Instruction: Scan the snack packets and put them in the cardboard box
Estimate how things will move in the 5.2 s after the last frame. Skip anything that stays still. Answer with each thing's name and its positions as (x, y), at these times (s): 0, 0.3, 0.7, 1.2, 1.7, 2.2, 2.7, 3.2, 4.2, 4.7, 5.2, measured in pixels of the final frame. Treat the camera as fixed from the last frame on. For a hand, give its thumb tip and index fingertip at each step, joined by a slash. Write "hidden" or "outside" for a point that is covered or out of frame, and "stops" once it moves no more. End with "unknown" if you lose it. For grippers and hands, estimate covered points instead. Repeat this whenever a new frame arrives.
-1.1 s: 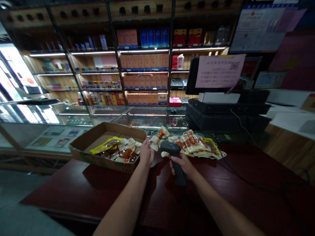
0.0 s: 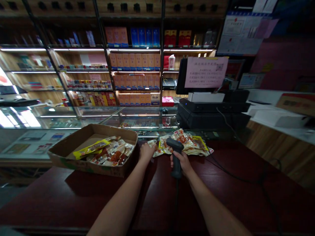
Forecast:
black handheld barcode scanner: (176, 155) (177, 155) (175, 156) (174, 158) (173, 159) (172, 158) (151, 152) (162, 154) (182, 158) stops
white and orange snack packet: (151, 144) (154, 147) (149, 152) (149, 151) (150, 151) (150, 149) (112, 136) (106, 153) stops
left hand: (155, 145)/(150, 146) (158, 149)/(151, 148) (150, 153)/(147, 151) (150, 153)/(147, 150) (151, 153)/(147, 151) (151, 150)/(147, 148) (113, 140)/(109, 135) (140, 142)/(140, 142) (156, 146)/(151, 146) (149, 145)/(148, 146) (149, 145)/(149, 147)
right hand: (173, 151)/(172, 153) (174, 151)/(173, 153) (171, 152)/(170, 154) (169, 154)/(169, 155) (168, 155)/(170, 159) (168, 153)/(167, 155) (146, 147)/(146, 149) (157, 150)/(157, 152) (178, 154)/(177, 156) (178, 154)/(177, 155) (177, 154)/(177, 159)

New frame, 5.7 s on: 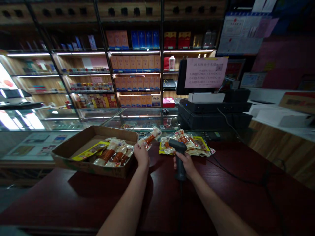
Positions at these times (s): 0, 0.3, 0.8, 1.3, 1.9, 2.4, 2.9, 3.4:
black handheld barcode scanner: (179, 156) (162, 154) (162, 157) (188, 155) (182, 159) (182, 159) (182, 160) (179, 163)
white and orange snack packet: (131, 141) (112, 136) hidden hidden hidden hidden hidden hidden
white and orange snack packet: hidden hidden hidden (170, 147) (165, 154) (168, 159) (154, 156) (153, 155)
right hand: (176, 152)/(175, 155) (158, 150)/(157, 153) (158, 152)/(157, 153) (186, 152)/(184, 153) (178, 154)/(177, 157) (178, 154)/(177, 157) (177, 156)/(176, 157) (174, 159)/(175, 162)

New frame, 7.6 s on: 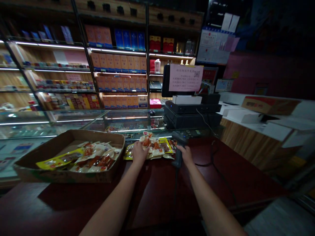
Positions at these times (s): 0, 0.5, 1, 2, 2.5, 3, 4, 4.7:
black handheld barcode scanner: hidden (166, 161) (160, 164) (167, 160) (145, 158) (148, 158) (173, 154) (172, 155)
white and orange snack packet: (145, 141) (144, 144) (140, 146) (138, 147) (94, 140) hidden hidden hidden
white and orange snack packet: hidden hidden hidden hidden hidden hidden (154, 145) (145, 145)
yellow-edged snack packet: (166, 146) (166, 146) (166, 146) (166, 146) (166, 146) (166, 146) (164, 151) (163, 153)
left hand: (148, 148)/(144, 143) (142, 150)/(144, 146) (133, 146)/(134, 146) (131, 147)/(131, 148) (85, 146)/(85, 147) (100, 142)/(94, 135) (153, 151)/(150, 150) (139, 146)/(138, 148)

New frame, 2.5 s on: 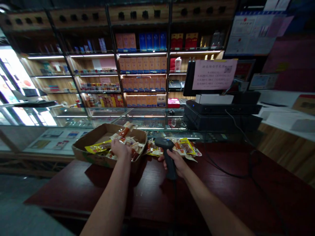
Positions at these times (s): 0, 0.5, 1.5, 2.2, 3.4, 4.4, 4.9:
black handheld barcode scanner: (168, 155) (170, 156) (196, 156) (195, 157) (155, 151) (193, 155) (192, 154)
white and orange snack packet: hidden hidden (175, 144) (166, 143) (115, 141) hidden hidden
yellow-edged snack packet: (186, 146) (186, 146) (186, 152) (186, 154) (186, 152) (186, 152) (186, 159)
left hand: (117, 137)/(117, 138) (129, 135)/(124, 128) (173, 150)/(171, 148) (160, 143)/(159, 144) (106, 137)/(95, 134) (173, 150)/(168, 144) (168, 146)/(166, 143)
right hand: (166, 148)/(163, 152) (169, 149)/(166, 153) (196, 150)/(191, 150) (193, 151)/(189, 156) (152, 146)/(150, 150) (191, 149)/(188, 153) (191, 149)/(188, 156)

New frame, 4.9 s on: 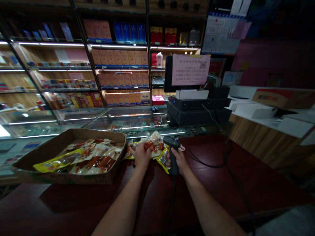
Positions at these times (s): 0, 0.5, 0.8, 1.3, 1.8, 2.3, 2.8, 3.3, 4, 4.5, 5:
black handheld barcode scanner: (173, 153) (171, 154) (172, 154) (160, 153) (131, 156) (163, 153) (167, 154) (166, 155) (167, 155) (155, 153) (123, 157)
white and orange snack packet: (149, 144) (145, 143) (146, 143) (123, 134) (78, 150) hidden hidden hidden hidden hidden hidden
white and orange snack packet: hidden hidden hidden hidden hidden (143, 146) (141, 146) (141, 144) (140, 144) (129, 138) (74, 152)
yellow-edged snack packet: (165, 160) (162, 166) stops
left hand: (149, 147)/(147, 144) (144, 146)/(144, 143) (145, 146)/(144, 143) (124, 138)/(121, 135) (77, 146)/(71, 143) (145, 148)/(140, 149) (138, 150)/(137, 147) (135, 147)/(133, 144) (135, 147)/(133, 144) (120, 142)/(119, 138) (56, 149)/(43, 145)
right hand: (172, 147)/(169, 155) (168, 149)/(168, 154) (168, 150)/(167, 153) (157, 147)/(157, 154) (126, 151)/(126, 155) (160, 147)/(160, 153) (165, 148)/(164, 154) (163, 150)/(163, 154) (163, 150)/(163, 153) (152, 147)/(152, 153) (118, 151)/(118, 155)

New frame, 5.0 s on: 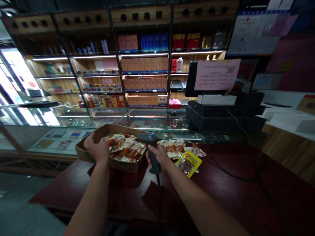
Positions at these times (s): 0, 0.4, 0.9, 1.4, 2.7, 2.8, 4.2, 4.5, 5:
black handheld barcode scanner: (152, 151) (170, 152) (194, 155) (192, 156) (190, 156) (187, 154) (189, 155) stops
white and orange snack packet: hidden hidden (170, 147) (164, 141) (165, 142) (163, 139) hidden hidden hidden
left hand: (103, 137)/(96, 133) (152, 142)/(151, 141) (176, 153)/(168, 150) (158, 145)/(156, 147) (158, 144)/(156, 146) (156, 142)/(154, 144) (161, 149)/(160, 146) (162, 152)/(160, 151) (161, 147)/(160, 143)
right hand: (149, 145)/(147, 149) (168, 147)/(167, 152) (193, 148)/(189, 151) (190, 150)/(187, 152) (187, 149)/(185, 154) (185, 148)/(183, 153) (186, 149)/(185, 155) stops

